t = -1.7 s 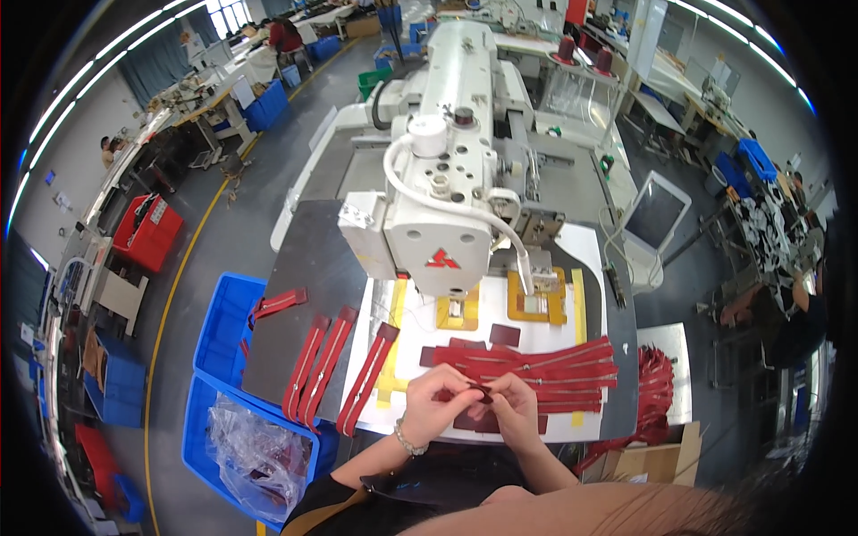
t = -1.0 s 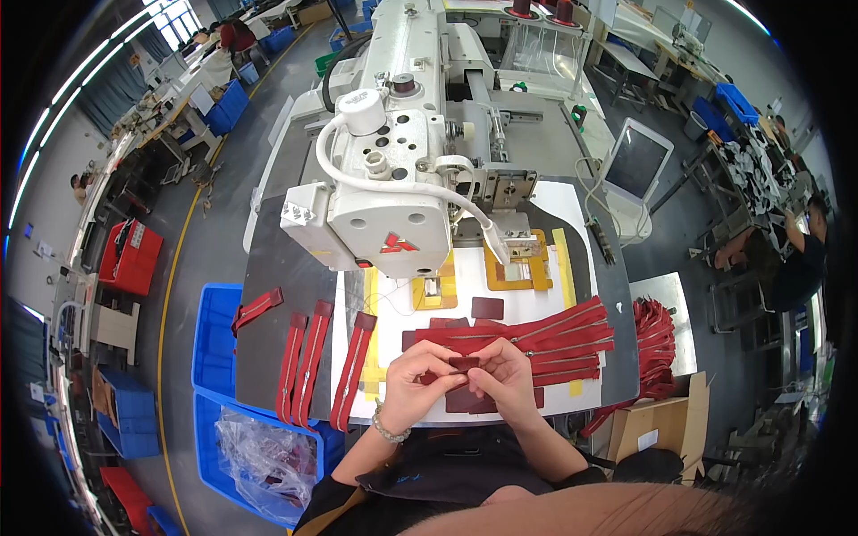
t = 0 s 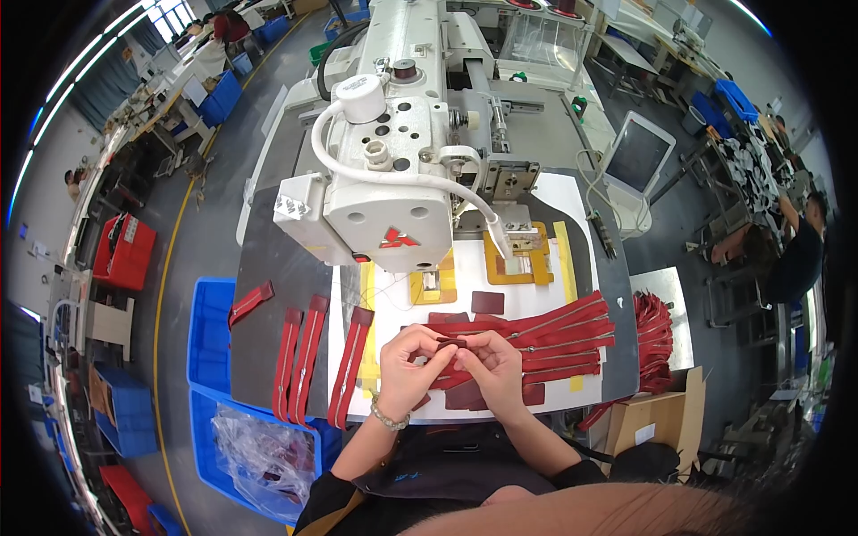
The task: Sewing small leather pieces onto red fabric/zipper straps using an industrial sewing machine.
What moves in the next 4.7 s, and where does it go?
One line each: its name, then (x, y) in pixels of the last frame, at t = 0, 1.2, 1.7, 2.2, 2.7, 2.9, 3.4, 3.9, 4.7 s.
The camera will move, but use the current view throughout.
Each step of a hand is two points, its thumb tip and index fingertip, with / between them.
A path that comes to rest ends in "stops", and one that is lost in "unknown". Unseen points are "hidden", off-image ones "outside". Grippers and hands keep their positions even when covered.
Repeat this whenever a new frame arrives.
small dark red leather tab: (450, 342) (444, 341) (444, 338) (444, 338) (448, 351) (448, 341) (452, 345) (448, 338) (434, 286)
left hand: (451, 350)/(440, 354) (439, 344)/(434, 351) (444, 343)/(429, 357) (444, 343)/(426, 358) (448, 357)/(433, 362) (455, 356)/(449, 357) (448, 347)/(443, 350) (442, 338)/(430, 345) (405, 307)/(394, 303)
right hand: (459, 355)/(460, 342) (454, 346)/(456, 345) (457, 345)/(457, 343) (455, 346)/(457, 345) (455, 360)/(463, 362) (455, 352)/(464, 354) (456, 355)/(467, 360) (451, 347)/(461, 351) (436, 282)/(443, 290)

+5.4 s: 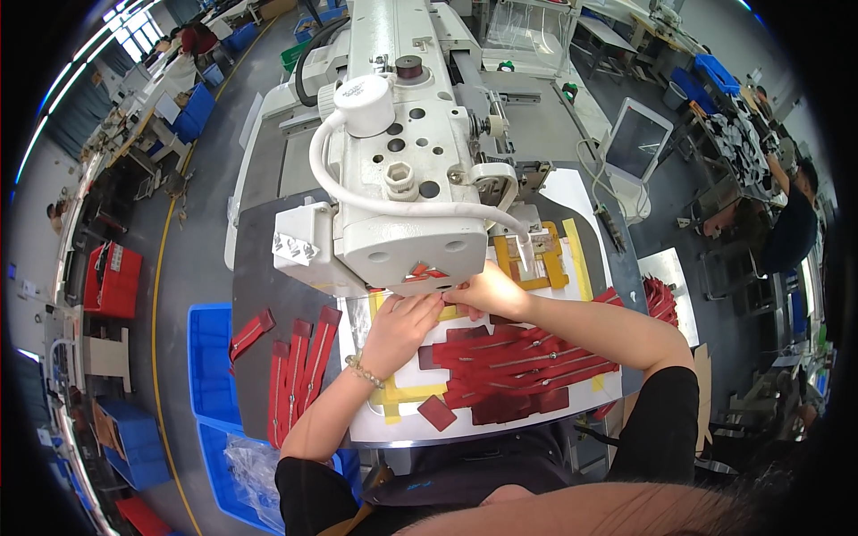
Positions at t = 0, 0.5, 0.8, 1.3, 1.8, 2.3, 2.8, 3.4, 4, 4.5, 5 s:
red zipper strip: hidden hidden hidden hidden hidden (534, 339) (533, 338) (543, 316) (511, 285) (532, 278) (551, 273)
left hand: (432, 323)/(439, 303) (430, 329)/(438, 306) (430, 330)/(437, 309) (430, 332)/(438, 313) (427, 326)/(433, 314) (468, 369)/(472, 350) (492, 375)/(497, 362) (485, 343)/(495, 327) (484, 341)/(477, 303) (483, 348)/(472, 314) (475, 364)/(473, 333)
right hand: (449, 294)/(460, 298) (481, 312)/(457, 303) (483, 316)/(459, 308) (474, 320)/(455, 311) (510, 301)/(496, 288) (572, 337)/(566, 324) (554, 358)/(546, 343) (571, 321)/(570, 316) (536, 269)/(546, 278) (486, 267)/(482, 253) (506, 302)/(486, 291)

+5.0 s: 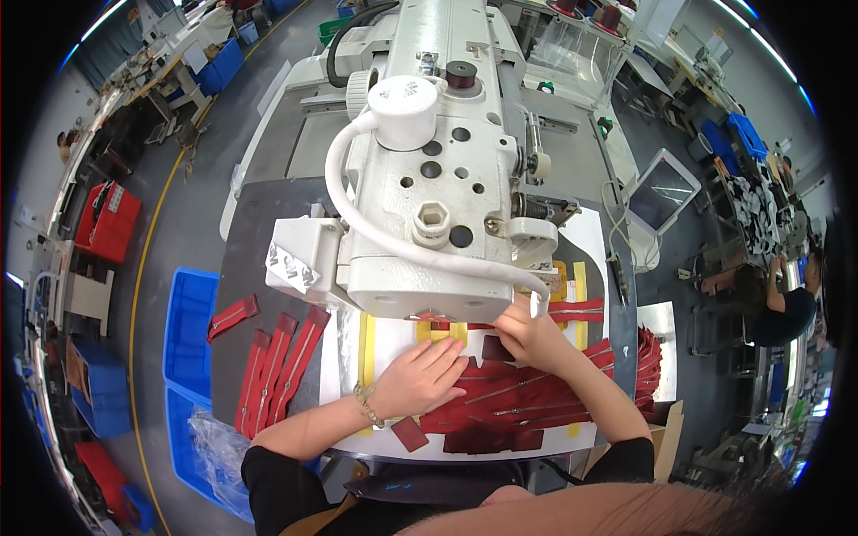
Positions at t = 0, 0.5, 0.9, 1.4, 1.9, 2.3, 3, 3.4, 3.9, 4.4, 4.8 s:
red zipper strip: (552, 312) (570, 314) (575, 315) (572, 320) (560, 321) (558, 324) (549, 321) (564, 319) (588, 314) (567, 319) (563, 312)
left hand: (459, 390)/(463, 360) (460, 395)/(458, 360) (460, 393)/(457, 360) (451, 396)/(463, 372) (450, 397)/(461, 372) (448, 394)/(458, 371) (453, 395)/(460, 372) (451, 396)/(456, 373) (455, 397)/(458, 376) (448, 409)/(444, 398) (434, 418)/(430, 413)
right hand: (502, 333)/(485, 319) (506, 342)/(485, 324) (501, 347)/(483, 328) (502, 345)/(484, 328) (493, 355)/(481, 337) (489, 361)/(476, 343) (499, 351)/(482, 328) (496, 354)/(487, 340) (500, 348)/(482, 334) (493, 355)/(484, 340) (487, 355)/(474, 339)

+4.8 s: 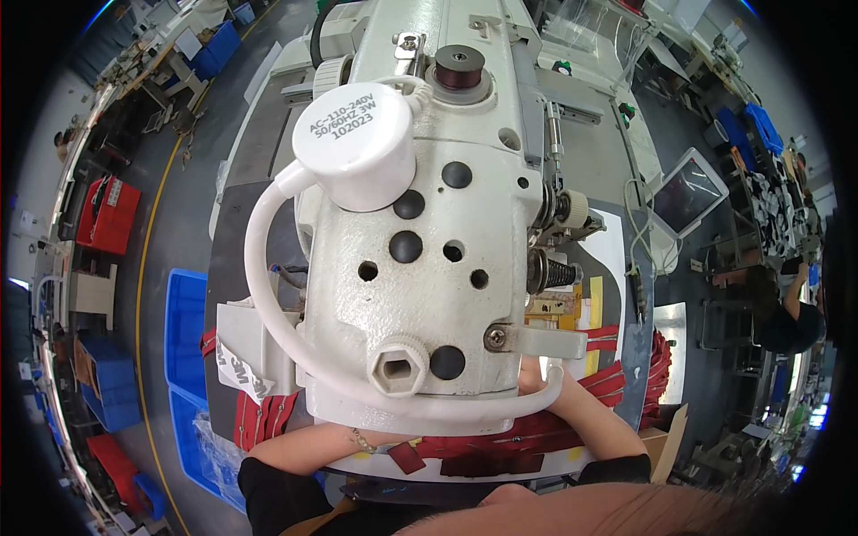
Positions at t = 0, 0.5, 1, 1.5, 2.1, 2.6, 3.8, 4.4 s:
red zipper strip: (590, 338) (597, 345) (598, 346) (594, 345) (594, 346) (559, 345) (555, 340) (552, 338)
left hand: (450, 415)/(448, 409) (463, 400)/(474, 378) (433, 362)/(449, 351) (440, 358)/(461, 347) (456, 372)/(467, 353) (445, 361)/(446, 344) (441, 352)/(457, 333) (439, 350)/(455, 329)
right hand: (510, 373)/(499, 355) (503, 371)/(491, 353) (508, 369)/(500, 357) (504, 370)/(497, 359) (492, 371)/(490, 359) (485, 367)/(483, 347) (482, 360)/(481, 338) (487, 360)/(490, 358)

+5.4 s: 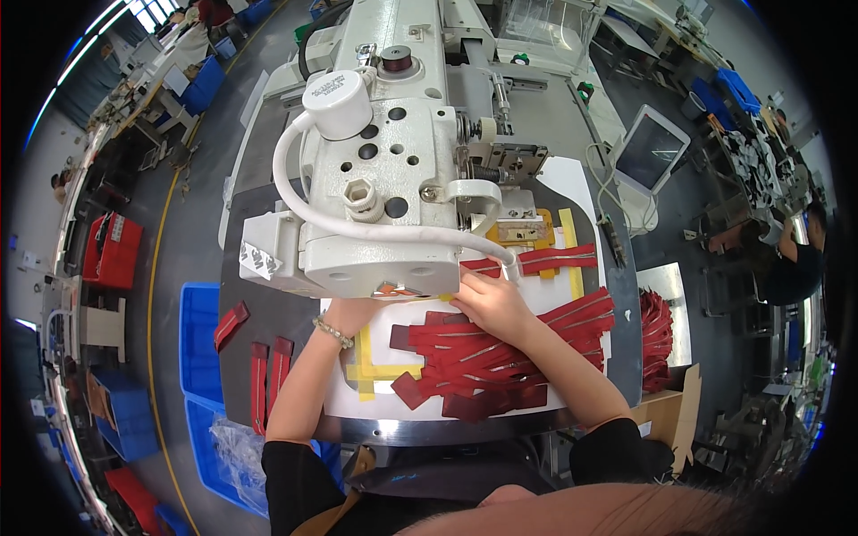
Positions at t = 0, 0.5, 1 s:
red zipper strip: (520, 263) (519, 273) (522, 284)
left hand: (401, 295)/(398, 280) (412, 315)/(394, 293) (415, 324)/(380, 297)
right hand: (456, 304)/(451, 290) (457, 318)/(461, 311) (459, 323)/(465, 315)

